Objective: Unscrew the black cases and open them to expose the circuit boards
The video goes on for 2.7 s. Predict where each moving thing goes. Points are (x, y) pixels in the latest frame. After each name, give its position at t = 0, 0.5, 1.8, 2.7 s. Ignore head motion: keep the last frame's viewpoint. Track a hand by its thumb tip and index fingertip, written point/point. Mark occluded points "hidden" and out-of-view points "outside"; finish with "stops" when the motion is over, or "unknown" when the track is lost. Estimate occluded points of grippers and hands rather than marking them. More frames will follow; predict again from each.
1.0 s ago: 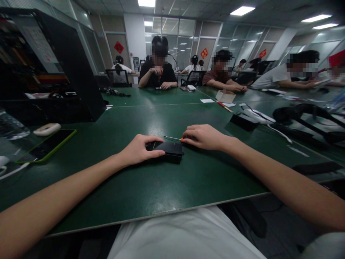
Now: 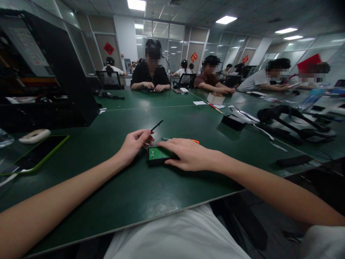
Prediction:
black case with green circuit board: (163, 155) (259, 132) (262, 136) (262, 136)
flat black case lid: (155, 127) (155, 132) (169, 139) (263, 133)
left hand: (151, 131)/(154, 136) (153, 133)/(155, 139) (155, 144)/(158, 135) (157, 148)/(162, 148)
right hand: (166, 163)/(157, 146) (255, 134)/(257, 127) (185, 147)/(176, 138) (266, 136)/(265, 134)

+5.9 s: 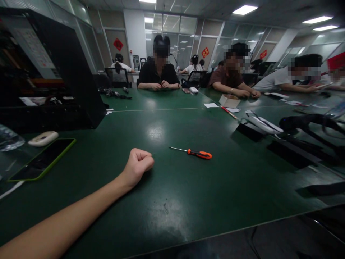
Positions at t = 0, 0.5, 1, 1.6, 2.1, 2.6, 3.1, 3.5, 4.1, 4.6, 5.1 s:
orange and black screwdriver: (192, 153) (192, 153) (192, 153) (192, 153) (192, 153) (189, 149) (187, 139) (184, 143) (180, 143) (189, 110) (178, 117)
black case with green circuit board: (249, 133) (249, 133) (249, 133) (227, 127) (165, 160) (167, 157) stops
flat black case lid: (251, 128) (251, 128) (251, 128) (227, 122) (163, 155) (167, 153) stops
left hand: (155, 162)/(140, 168) (146, 152)/(133, 160) (146, 151)/(135, 159) (150, 146)/(139, 156) (155, 130)/(152, 139) (170, 158)/(174, 149) stops

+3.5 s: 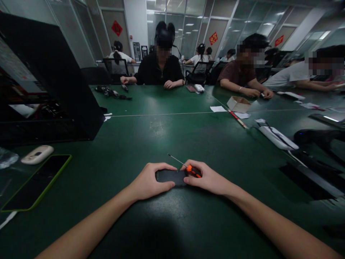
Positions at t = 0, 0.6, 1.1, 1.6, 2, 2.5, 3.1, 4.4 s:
orange and black screwdriver: (189, 168) (184, 167) (198, 142) (186, 155) (188, 159) (187, 158) (189, 161) (178, 171)
right hand: (183, 181)/(182, 174) (182, 181)/(179, 175) (201, 143)/(203, 138) (181, 153)/(179, 148) (191, 160)/(178, 159) (188, 157)/(177, 154) (179, 156)/(178, 148) (181, 165)/(177, 169)

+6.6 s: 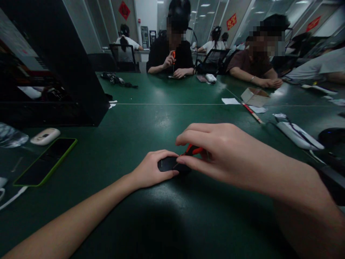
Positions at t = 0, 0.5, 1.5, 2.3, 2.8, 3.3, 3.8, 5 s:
orange and black screwdriver: (188, 153) (186, 157) (214, 153) (202, 155) (199, 152) (194, 151) (187, 151) (185, 150)
black case with green circuit board: (174, 168) (174, 168) (172, 167) (172, 167) (171, 163) (171, 162) stops
flat black case lid: (174, 163) (174, 164) (173, 162) (173, 162) (172, 158) stops
left hand: (178, 173)/(179, 159) (178, 173)/(179, 159) (176, 170)/(177, 157) (178, 172)/(178, 158) (176, 165)/(176, 154) (177, 165)/(176, 153) (178, 164)/(177, 151) (166, 165)/(168, 150)
right hand: (186, 155)/(178, 152) (195, 157)/(179, 158) (223, 154)/(212, 159) (196, 144)/(205, 154) (196, 138)/(203, 151) (191, 143)/(199, 152) (186, 146)/(190, 153) (187, 153)/(185, 152)

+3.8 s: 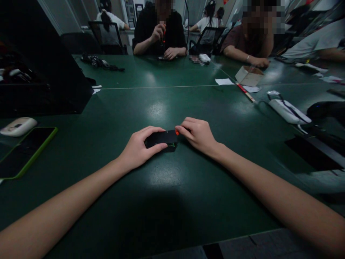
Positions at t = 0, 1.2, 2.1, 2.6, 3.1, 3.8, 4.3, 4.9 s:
orange and black screwdriver: (178, 132) (176, 130) (171, 129) (171, 133) (170, 136) (168, 141) (168, 134) (166, 144)
black case with green circuit board: (161, 145) (160, 144) (159, 148) (158, 151) stops
flat black case lid: (161, 138) (160, 138) (159, 142) (158, 145) (158, 145) (156, 146) (143, 122) (144, 126)
left hand: (167, 145)/(166, 133) (155, 147)/(157, 132) (153, 150)/(155, 136) (150, 152)/(153, 137) (152, 153)/(154, 138) (153, 150)/(153, 141) (129, 121)/(139, 132) (139, 126)/(139, 136)
right hand: (176, 127)/(181, 134) (177, 134)/(176, 133) (176, 135)/(169, 132) (172, 137)/(167, 138) (173, 138)/(167, 139) (171, 139)/(166, 139) (170, 135)/(169, 132) (168, 136)/(166, 135)

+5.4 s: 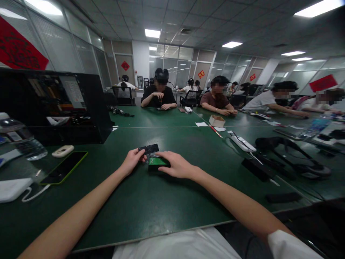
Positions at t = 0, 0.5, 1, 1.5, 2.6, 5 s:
black case with green circuit board: (257, 171) (257, 171) (257, 171) (257, 171) (257, 171) (228, 165)
flat black case lid: (259, 167) (259, 167) (259, 167) (259, 167) (259, 167) (229, 160)
black case with green circuit board: (159, 163) (224, 143) (229, 148) stops
flat black case lid: (149, 150) (152, 149) (159, 152) (164, 151) (230, 139) (231, 144)
left hand: (147, 149)/(146, 155) (150, 151)/(148, 156) (156, 155)/(157, 157) (157, 159)/(159, 153) (157, 163)/(161, 160) (158, 164)/(160, 159)
right hand: (159, 168)/(154, 153) (221, 142)/(224, 142) (186, 134)/(184, 135) (169, 150)/(166, 150) (226, 141)/(229, 138) (233, 172)/(237, 169)

